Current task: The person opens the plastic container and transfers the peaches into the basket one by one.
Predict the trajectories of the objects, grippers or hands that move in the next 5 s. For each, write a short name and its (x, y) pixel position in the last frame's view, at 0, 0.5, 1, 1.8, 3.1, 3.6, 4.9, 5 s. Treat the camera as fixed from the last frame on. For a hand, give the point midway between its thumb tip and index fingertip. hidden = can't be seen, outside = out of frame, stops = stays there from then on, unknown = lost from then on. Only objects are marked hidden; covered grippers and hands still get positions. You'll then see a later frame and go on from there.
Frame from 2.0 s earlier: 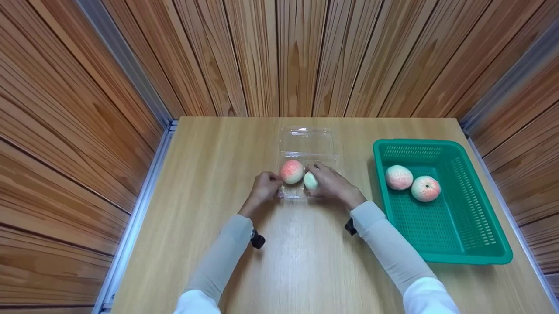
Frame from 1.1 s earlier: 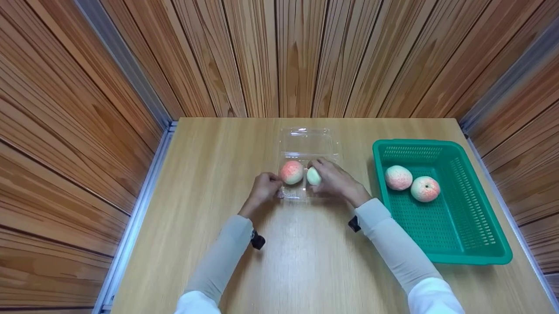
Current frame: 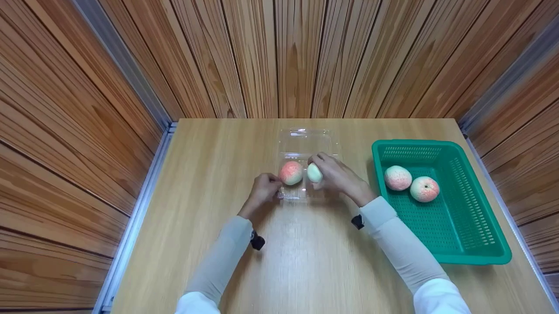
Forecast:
pale green-pink peach: (317, 173) (318, 171) (320, 170) (329, 167) (352, 163) (362, 161) (390, 152) (392, 152)
right hand: (313, 175) (315, 174) (317, 173) (324, 171) (347, 166) (360, 163) (387, 154) (389, 154)

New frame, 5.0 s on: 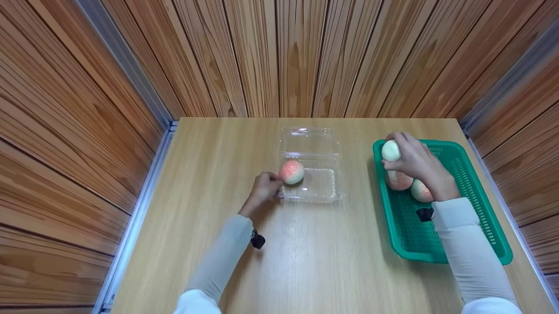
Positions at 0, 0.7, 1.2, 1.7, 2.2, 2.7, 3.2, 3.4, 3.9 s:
pale green-pink peach: (393, 152) (402, 150) (404, 151) (410, 152) (413, 154) (417, 157) stops
right hand: (390, 153) (397, 153) (401, 152) (406, 153) (410, 154) (413, 156) (414, 157) stops

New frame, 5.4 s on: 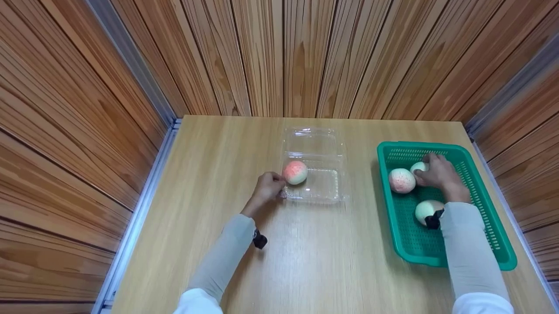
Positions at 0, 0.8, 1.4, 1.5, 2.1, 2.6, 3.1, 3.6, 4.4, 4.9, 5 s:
right hand: (422, 165) (424, 159) (421, 154) (420, 153) (417, 150) (410, 147) (404, 145) (396, 143) (382, 144) (373, 144) (371, 144)

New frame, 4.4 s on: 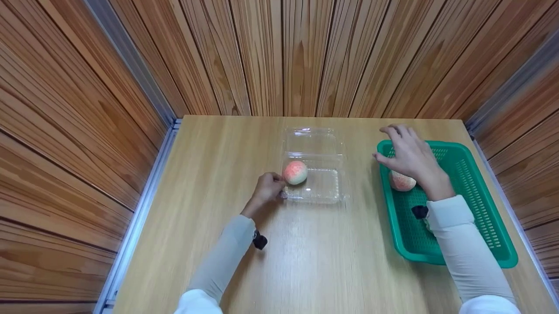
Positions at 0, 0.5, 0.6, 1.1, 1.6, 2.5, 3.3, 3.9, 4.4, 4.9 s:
right hand: (382, 143) (372, 143) (370, 143) (361, 143) (352, 143) (332, 147) (319, 150) (313, 154) (308, 159) (303, 163)

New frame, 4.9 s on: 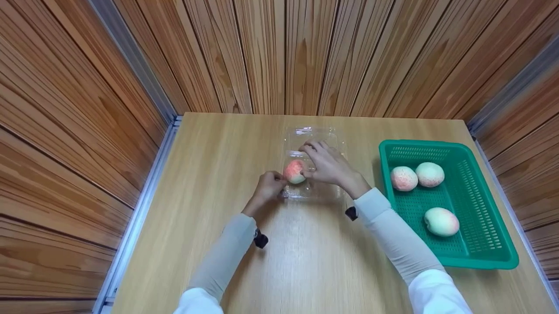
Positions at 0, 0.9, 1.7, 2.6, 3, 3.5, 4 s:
right hand: (305, 162) (301, 169) (296, 172) (294, 178) stops

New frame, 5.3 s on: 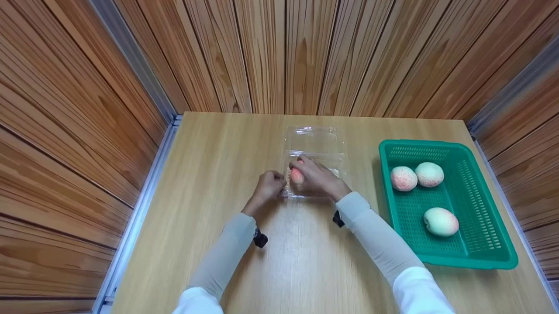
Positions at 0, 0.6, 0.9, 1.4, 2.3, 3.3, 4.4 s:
red-blushed peach: (300, 174) (300, 172) (300, 171) (299, 170) (305, 166) (316, 161) (333, 154)
right hand: (297, 178) (296, 177) (296, 176) (296, 175) (302, 173) (311, 168) (327, 161)

